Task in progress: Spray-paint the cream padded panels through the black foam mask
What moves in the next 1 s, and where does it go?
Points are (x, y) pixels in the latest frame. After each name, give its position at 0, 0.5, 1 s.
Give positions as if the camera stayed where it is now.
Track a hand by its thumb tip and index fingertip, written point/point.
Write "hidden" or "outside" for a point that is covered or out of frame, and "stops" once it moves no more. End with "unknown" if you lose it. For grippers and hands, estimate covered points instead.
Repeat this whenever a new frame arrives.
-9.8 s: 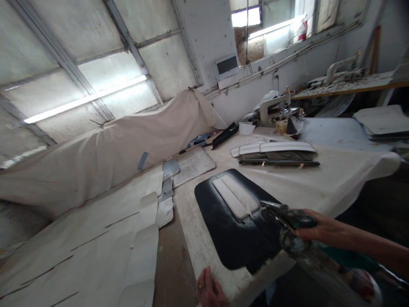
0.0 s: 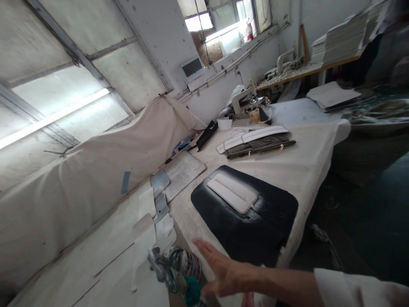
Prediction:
right hand: (210, 303)/(197, 241) (302, 201)/(288, 199) (301, 199)/(292, 201)

